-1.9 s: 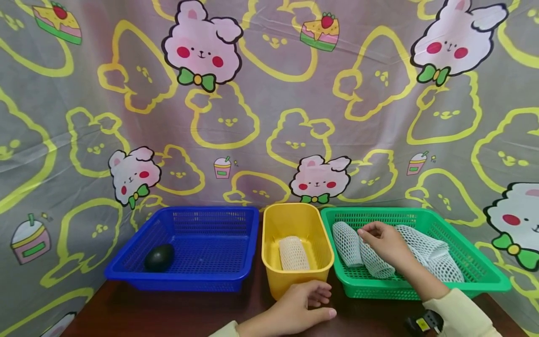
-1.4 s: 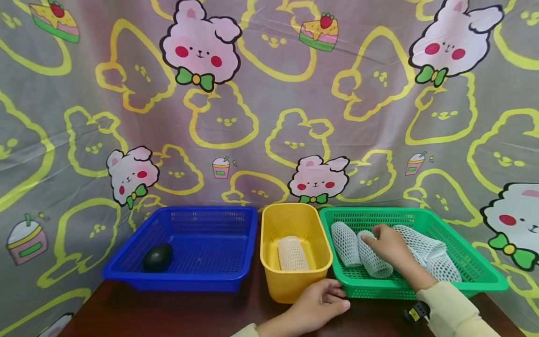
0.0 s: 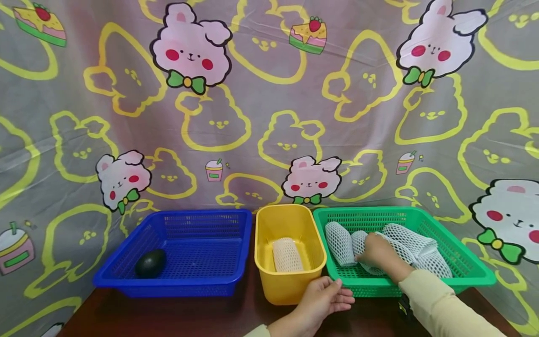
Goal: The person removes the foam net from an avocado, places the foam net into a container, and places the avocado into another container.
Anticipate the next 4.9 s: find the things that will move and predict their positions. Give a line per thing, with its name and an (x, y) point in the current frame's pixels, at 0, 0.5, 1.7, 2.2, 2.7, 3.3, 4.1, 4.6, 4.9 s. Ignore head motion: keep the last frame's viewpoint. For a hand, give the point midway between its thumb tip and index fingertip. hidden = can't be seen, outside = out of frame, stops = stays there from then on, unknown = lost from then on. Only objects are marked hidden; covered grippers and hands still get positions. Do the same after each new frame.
white foam net sleeve: (361, 247) hidden hidden hidden (364, 249) (368, 243) (363, 235) (353, 240) (341, 252)
dark green avocado: (361, 247) hidden hidden hidden (364, 249) (368, 243) (363, 234) (354, 239) (341, 252)
left hand: (343, 286) (342, 286) (341, 285) (341, 286) (342, 285) (342, 288) (335, 295) (319, 303) (304, 302)

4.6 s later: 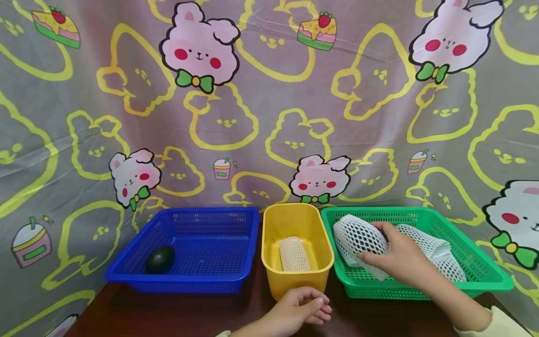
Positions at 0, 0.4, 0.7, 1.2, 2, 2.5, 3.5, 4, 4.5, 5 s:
white foam net sleeve: (361, 242) (348, 253) (340, 267) (322, 296) (297, 320) (292, 321) (291, 320) (293, 320) stops
dark green avocado: (362, 241) (349, 253) (341, 267) (322, 296) (298, 320) (293, 321) stops
left hand: (326, 304) (311, 302) (300, 303) (284, 302) (266, 314) (265, 323) (271, 312) (273, 314) (273, 314) (280, 324)
right hand: (363, 241) (350, 253) (341, 266) (321, 297) (298, 324) (292, 326) (292, 325) (296, 321) (302, 325) (303, 326)

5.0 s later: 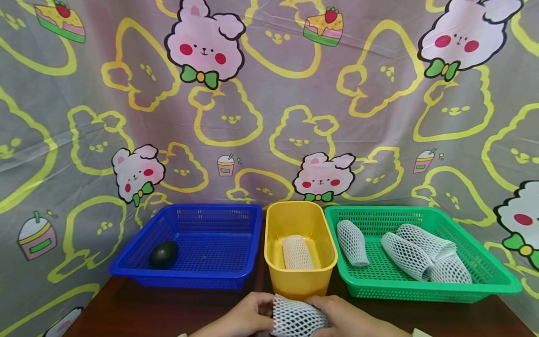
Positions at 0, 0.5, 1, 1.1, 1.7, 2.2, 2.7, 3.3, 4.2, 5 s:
white foam net sleeve: (298, 317) (299, 318) (298, 319) (298, 319) (299, 319) (300, 317) (307, 314) (319, 308) (307, 264) (295, 226)
dark green avocado: (294, 318) (291, 318) (288, 318) (287, 318) (280, 316) (275, 315) (270, 314) (266, 311) (261, 308) (259, 310)
left hand: (281, 322) (284, 326) (283, 326) (281, 325) (280, 321) (278, 316) (272, 314) (265, 310) (260, 308) (259, 308)
right hand: (305, 325) (305, 326) (304, 327) (304, 327) (309, 324) (315, 322) (321, 317) (334, 314) (324, 272) (304, 237)

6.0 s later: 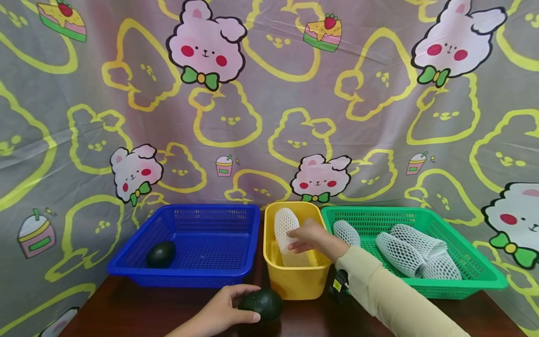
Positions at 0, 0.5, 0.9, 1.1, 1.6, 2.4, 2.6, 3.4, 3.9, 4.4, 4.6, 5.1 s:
white foam net sleeve: (286, 230) (281, 236) (280, 238) stops
dark green avocado: (260, 305) (259, 304) (258, 304) (258, 304) (257, 303) (251, 297) (246, 293) (214, 254) (198, 240) (190, 234) stops
right hand: (290, 236) (287, 240) (282, 246) (283, 245) (288, 242) (284, 238) (282, 236) (260, 261) (245, 287) (239, 287) (238, 281) (237, 274)

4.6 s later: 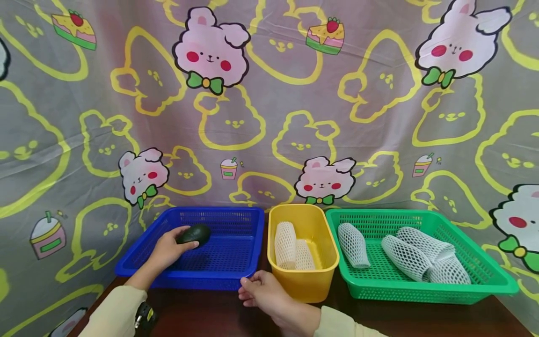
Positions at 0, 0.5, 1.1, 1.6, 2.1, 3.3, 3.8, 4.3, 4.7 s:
right hand: (242, 283) (241, 276) (242, 276) (241, 276) (241, 276) (241, 276) (241, 278) (246, 284) (254, 290)

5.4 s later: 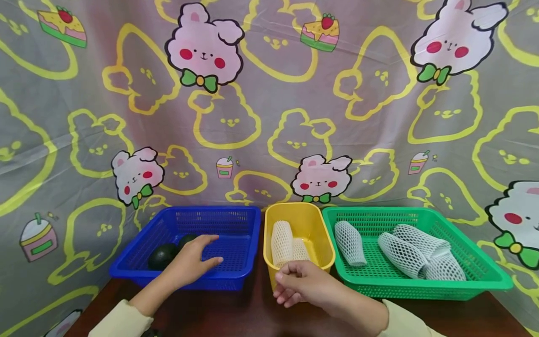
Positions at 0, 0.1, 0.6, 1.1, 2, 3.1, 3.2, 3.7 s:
left hand: (219, 247) (224, 249) (246, 271) (283, 296) (344, 301) (352, 287) stops
right hand: (274, 281) (279, 278) (305, 264) (334, 242) (348, 219) (351, 225) (351, 228) (348, 234)

